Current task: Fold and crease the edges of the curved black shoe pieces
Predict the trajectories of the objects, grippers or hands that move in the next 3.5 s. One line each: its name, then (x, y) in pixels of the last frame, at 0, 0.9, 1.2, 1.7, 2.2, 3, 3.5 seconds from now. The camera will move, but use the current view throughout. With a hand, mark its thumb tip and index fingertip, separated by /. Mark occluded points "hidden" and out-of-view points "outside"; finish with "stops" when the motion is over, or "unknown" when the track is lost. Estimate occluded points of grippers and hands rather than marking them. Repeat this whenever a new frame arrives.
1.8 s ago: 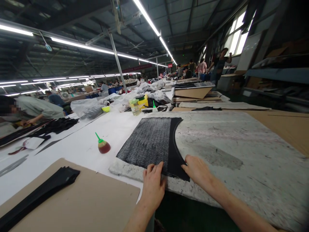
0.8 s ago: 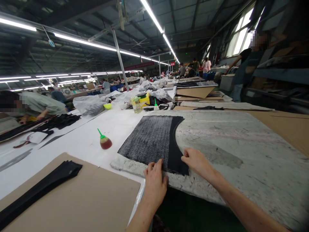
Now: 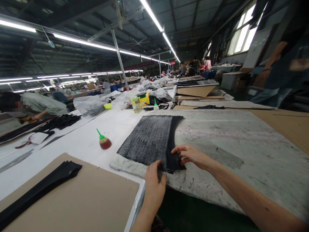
curved black shoe piece: (171, 143) (170, 136) (167, 126) (174, 103) (184, 84) (171, 122) (103, 214)
left hand: (161, 175)/(160, 162) (176, 182)/(180, 174) (175, 176)/(180, 172) (174, 155)/(174, 149) (171, 147)/(173, 144) (135, 138)/(148, 145) outside
right hand: (179, 157)/(173, 155) (169, 142)/(169, 143) (170, 123)/(177, 126) (184, 89)/(187, 92) (202, 61)/(202, 62) (150, 126)/(151, 129) outside

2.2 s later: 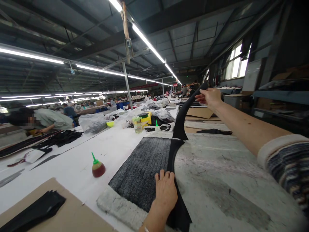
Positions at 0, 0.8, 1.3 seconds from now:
curved black shoe piece: (184, 111) (169, 157) outside
left hand: (171, 183)/(174, 178) (128, 172)/(143, 181) unknown
right hand: (200, 91)/(199, 92) (146, 160)/(146, 163) outside

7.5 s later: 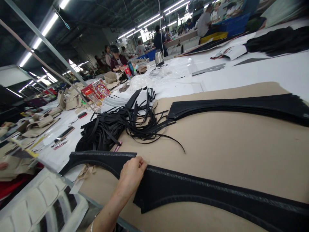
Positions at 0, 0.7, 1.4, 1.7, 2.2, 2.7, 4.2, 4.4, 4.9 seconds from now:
curved black shoe piece: (222, 195) (230, 198) (245, 204) (244, 204) (236, 199) (238, 202) (251, 212) (255, 213) (251, 220)
left hand: (145, 163)/(144, 170) (144, 162)/(144, 161) (180, 186)/(197, 176) (179, 188)/(197, 177) unknown

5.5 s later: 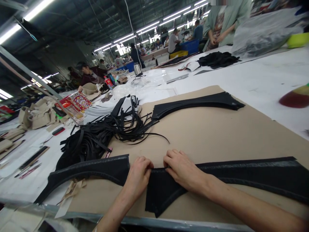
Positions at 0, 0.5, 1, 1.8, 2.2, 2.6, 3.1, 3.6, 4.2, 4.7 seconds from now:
curved black shoe piece: (212, 172) (214, 170) (214, 171) (214, 172) (213, 171) (209, 171) (206, 172) (207, 174) (213, 175) (221, 172)
left hand: (147, 169)/(153, 171) (149, 170)/(155, 173) (153, 176)/(157, 172) (154, 179)/(164, 170) (156, 181)/(166, 171) (156, 181)/(168, 170) (161, 179)/(174, 169) (168, 177)/(179, 170) (192, 176)/(205, 169) (197, 175)/(215, 167)
right hand: (169, 167)/(167, 169) (171, 169)/(170, 174) (171, 175)/(170, 177) (170, 176)/(169, 177) (179, 171)/(180, 175) (186, 173)/(185, 174) (195, 173)/(193, 173) (213, 171)/(209, 171) (219, 173)/(216, 171) (238, 171)/(236, 170)

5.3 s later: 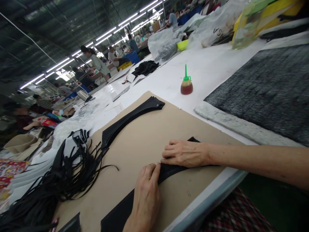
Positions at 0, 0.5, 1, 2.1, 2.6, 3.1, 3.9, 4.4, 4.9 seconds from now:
curved black shoe piece: (151, 180) (152, 180) (156, 176) (161, 170) (167, 165) (171, 162) (170, 162) (168, 165) (163, 171)
left hand: (150, 179)/(160, 167) (157, 177)/(166, 161) (159, 172)/(172, 154) (160, 174)/(168, 158) (187, 142)/(189, 141) (189, 138)/(191, 140) (188, 142)/(193, 140) (186, 147)/(191, 137) (179, 159)/(184, 148)
right hand: (170, 165)/(168, 164) (177, 156)/(176, 155) (187, 150)/(180, 150) (195, 149)/(183, 140) (200, 144)/(198, 141) (200, 144)/(198, 141) (201, 143)/(196, 143) (203, 142)/(195, 143) (206, 140)/(190, 134)

